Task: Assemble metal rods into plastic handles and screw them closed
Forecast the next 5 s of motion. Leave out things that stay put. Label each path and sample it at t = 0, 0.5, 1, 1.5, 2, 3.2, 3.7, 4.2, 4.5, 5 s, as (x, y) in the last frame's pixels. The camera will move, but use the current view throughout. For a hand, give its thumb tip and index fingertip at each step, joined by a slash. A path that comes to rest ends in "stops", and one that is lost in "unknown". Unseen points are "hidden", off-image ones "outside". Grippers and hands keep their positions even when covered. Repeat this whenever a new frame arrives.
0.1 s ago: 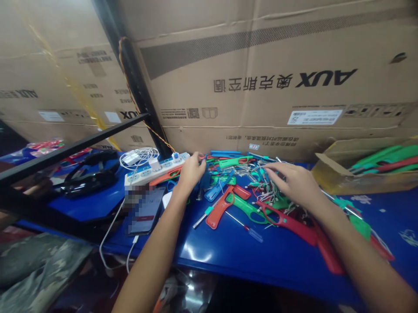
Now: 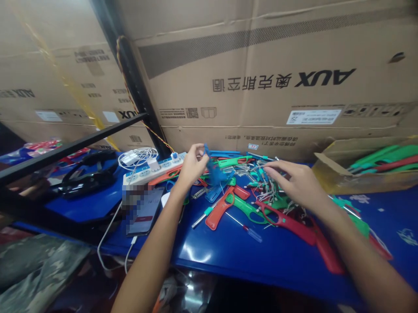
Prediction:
blue plastic handle shell: (214, 170) (249, 210) (236, 238) (240, 238) stops
blue plastic handle shell: (215, 192) (215, 192) hidden hidden hidden (230, 180) (237, 185) (265, 186) (262, 169) (241, 174)
metal rod with teal collar: (204, 215) (204, 215) (204, 215) (205, 212) (205, 211) (220, 195) (219, 186) (213, 186) stops
left hand: (205, 156)/(205, 147) (230, 159)/(238, 169) (232, 185)/(229, 176) (219, 180)/(220, 170) (215, 174)/(217, 170) (226, 174)/(224, 177) (234, 173)/(234, 172) (229, 168)/(228, 172) (209, 162)/(207, 166) (208, 166)/(207, 162)
right hand: (266, 169)/(260, 169) (246, 207)/(244, 212) (240, 234)/(244, 238) (245, 207)/(246, 212) (237, 244)/(241, 231) (269, 173)/(271, 176) (241, 189)/(242, 170) (256, 182)/(246, 171) (256, 176)/(253, 165) (250, 183)/(246, 164)

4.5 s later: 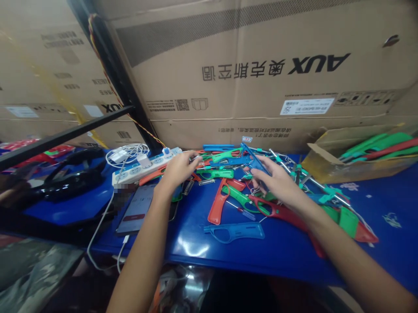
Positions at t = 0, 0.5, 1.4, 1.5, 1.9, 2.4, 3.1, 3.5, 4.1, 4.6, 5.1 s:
blue plastic handle shell: (255, 162) (235, 168) (206, 176) (206, 178) (207, 189) (207, 189) (207, 189) hidden hidden hidden hidden
metal rod with teal collar and wires: hidden hidden hidden hidden hidden (227, 170) (247, 166) (272, 164) (287, 156) (292, 153) (292, 154)
left hand: (202, 157)/(200, 161) (201, 161)/(200, 157) (243, 169)/(242, 169) (239, 159)/(240, 161) (223, 152)/(224, 156) (209, 166)/(217, 164) (224, 162)/(220, 171) (243, 177)/(242, 179) (248, 181)/(249, 181) (243, 169)/(246, 188) (245, 173)/(250, 187)
right hand: (250, 169)/(247, 159) (244, 177)/(239, 157) (268, 171)/(263, 168) (264, 171)/(258, 168) (249, 177)/(243, 169) (249, 177)/(244, 178) (253, 168)/(253, 160) (252, 167)/(244, 171) (269, 159)/(260, 167) (270, 157)/(262, 165) (269, 156)/(262, 164)

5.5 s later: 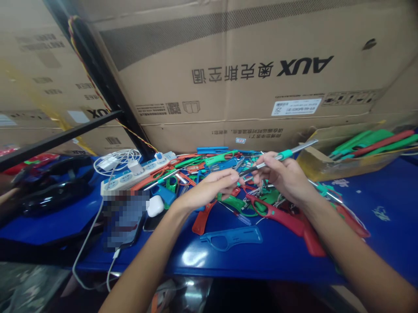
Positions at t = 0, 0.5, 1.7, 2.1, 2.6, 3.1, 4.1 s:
metal rod with teal collar and wires: (285, 155) (286, 156) (279, 160) (277, 158) (276, 157) (279, 158) (277, 165)
left hand: (240, 177)/(241, 187) (241, 174)/(246, 179) (244, 178)/(246, 188) (246, 183)/(244, 194) (245, 180)/(247, 189) (241, 173)/(243, 185) (250, 203)/(249, 203)
right hand: (263, 158)/(257, 166) (262, 160)/(255, 164) (254, 169)/(252, 169) (257, 171)/(255, 161) (256, 172)/(256, 164) (257, 171)/(256, 167) (261, 184)/(256, 176)

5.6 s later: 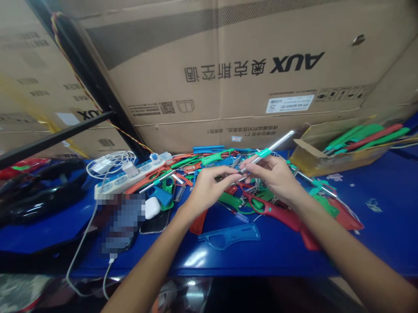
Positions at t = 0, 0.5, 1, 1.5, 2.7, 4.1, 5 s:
metal rod with teal collar and wires: (265, 154) (268, 157) (269, 156) (271, 159) (267, 166) (262, 247) (208, 245)
left hand: (242, 176)/(242, 179) (241, 175)/(240, 179) (244, 177)/(242, 181) (242, 175)/(239, 179) (242, 181)/(235, 184) (241, 299)/(215, 255) (195, 258)/(211, 237)
right hand: (243, 165)/(243, 168) (248, 165)/(244, 167) (248, 163)/(249, 174) (248, 168)/(251, 173) (245, 175)/(249, 179) (249, 264)/(250, 270) (230, 244)/(227, 221)

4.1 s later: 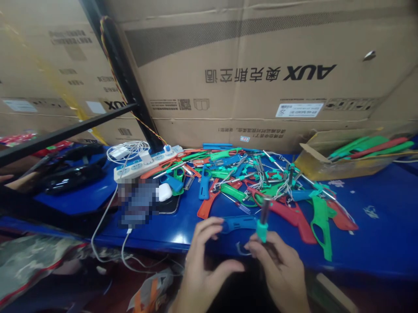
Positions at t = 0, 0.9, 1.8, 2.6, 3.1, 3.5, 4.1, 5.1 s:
blue plastic handle shell: (238, 223) (229, 224) (232, 224) (232, 224) (231, 225) (231, 224) stops
metal rod with teal collar and wires: (262, 230) (214, 225) (218, 229) (219, 229) (221, 229) (222, 229) (217, 220) (217, 214)
left hand: (241, 266)/(221, 231) (203, 234)/(218, 217) (211, 234)/(228, 221) (214, 237)/(230, 223) (215, 237)/(231, 223) (221, 235)/(230, 228) (220, 220)/(223, 222) (218, 213)/(222, 210)
right hand: (250, 242)/(249, 247) (233, 227)/(232, 208) (244, 227)/(236, 232) (246, 225)/(238, 235) (242, 228)/(238, 239) (236, 232)/(237, 240) (239, 232)/(230, 223) (242, 221)/(235, 215)

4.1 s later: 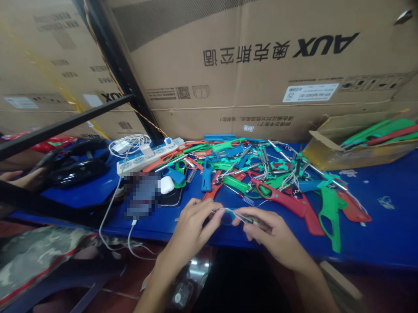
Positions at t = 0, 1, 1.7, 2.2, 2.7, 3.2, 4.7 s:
metal rod with teal collar and wires: (219, 212) (219, 206) (216, 211) (215, 210) (214, 209) (209, 210) (210, 214)
left hand: (222, 213)/(225, 214) (221, 205)/(225, 202) (219, 213)/(224, 210) (219, 208)/(223, 206) (214, 203)/(216, 207) (211, 212)/(218, 208) (210, 215)/(215, 214)
right hand: (242, 225)/(233, 215) (245, 213)/(238, 207) (246, 213)/(240, 211) (242, 214)/(238, 211) (242, 215)/(237, 215) (237, 215)/(233, 218) (239, 217)/(240, 221)

